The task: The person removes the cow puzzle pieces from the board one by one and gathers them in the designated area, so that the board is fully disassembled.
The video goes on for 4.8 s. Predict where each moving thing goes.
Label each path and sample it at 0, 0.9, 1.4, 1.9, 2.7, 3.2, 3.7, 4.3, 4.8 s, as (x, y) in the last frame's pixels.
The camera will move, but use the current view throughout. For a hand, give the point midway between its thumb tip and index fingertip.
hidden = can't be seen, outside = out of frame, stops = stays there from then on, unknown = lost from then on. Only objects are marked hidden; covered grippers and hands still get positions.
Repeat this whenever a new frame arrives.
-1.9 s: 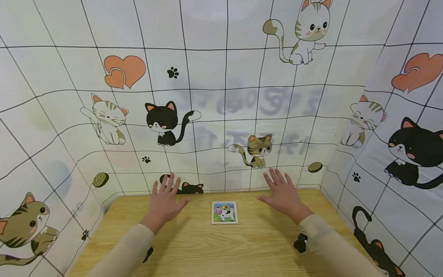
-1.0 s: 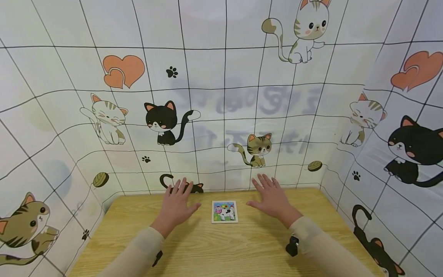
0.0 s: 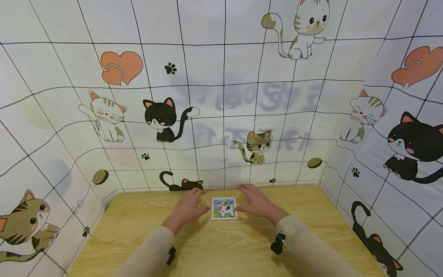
left hand: (210, 200) (217, 203) stops
right hand: (238, 198) (229, 199) (225, 202) (220, 204) stops

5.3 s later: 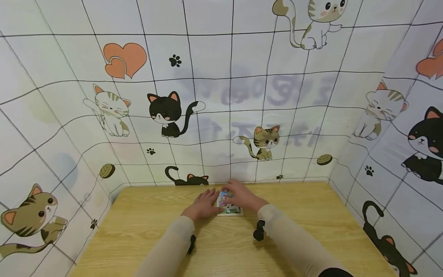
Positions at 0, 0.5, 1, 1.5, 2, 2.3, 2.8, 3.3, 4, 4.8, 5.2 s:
blue and pink corner puzzle piece: (225, 194) (228, 192) (234, 190) (241, 189) (246, 188) (248, 187) (249, 188) (250, 191) (249, 195) stops
right hand: (226, 196) (231, 194) (237, 192) (244, 189) (249, 188) (251, 189) (253, 190) (254, 192) (252, 196) stops

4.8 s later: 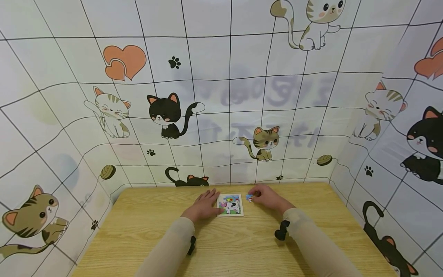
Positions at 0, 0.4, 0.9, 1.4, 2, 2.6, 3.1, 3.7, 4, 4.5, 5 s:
right hand: (253, 197) (253, 198) (252, 196) (248, 195) (237, 197) (230, 198) (228, 200) (229, 202) (229, 202) (230, 199) (231, 199)

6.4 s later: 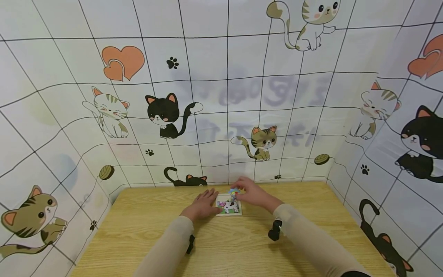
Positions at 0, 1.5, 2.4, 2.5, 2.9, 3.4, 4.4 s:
blue and yellow edge puzzle piece: (235, 191) (252, 188) (257, 190) (258, 191) (258, 193) stops
right hand: (235, 192) (255, 188) (260, 191) (261, 192) (261, 195) stops

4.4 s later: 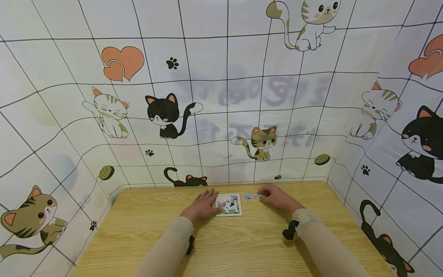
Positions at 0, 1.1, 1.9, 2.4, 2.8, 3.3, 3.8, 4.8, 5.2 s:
right hand: (261, 197) (239, 199) (235, 202) (235, 202) (235, 203) (236, 202) (235, 199) (237, 198) (243, 195)

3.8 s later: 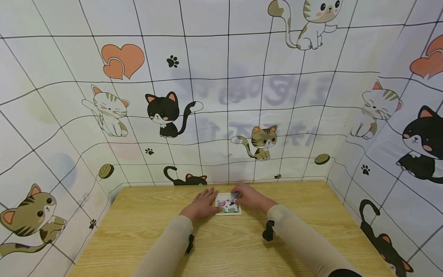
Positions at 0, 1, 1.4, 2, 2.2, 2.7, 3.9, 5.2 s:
blue corner puzzle piece: (235, 195) (237, 194) (242, 192) (249, 191) (252, 191) (259, 191) (269, 191) (270, 195)
right hand: (235, 198) (237, 197) (243, 194) (251, 194) (254, 194) (261, 192) (271, 191) (272, 196)

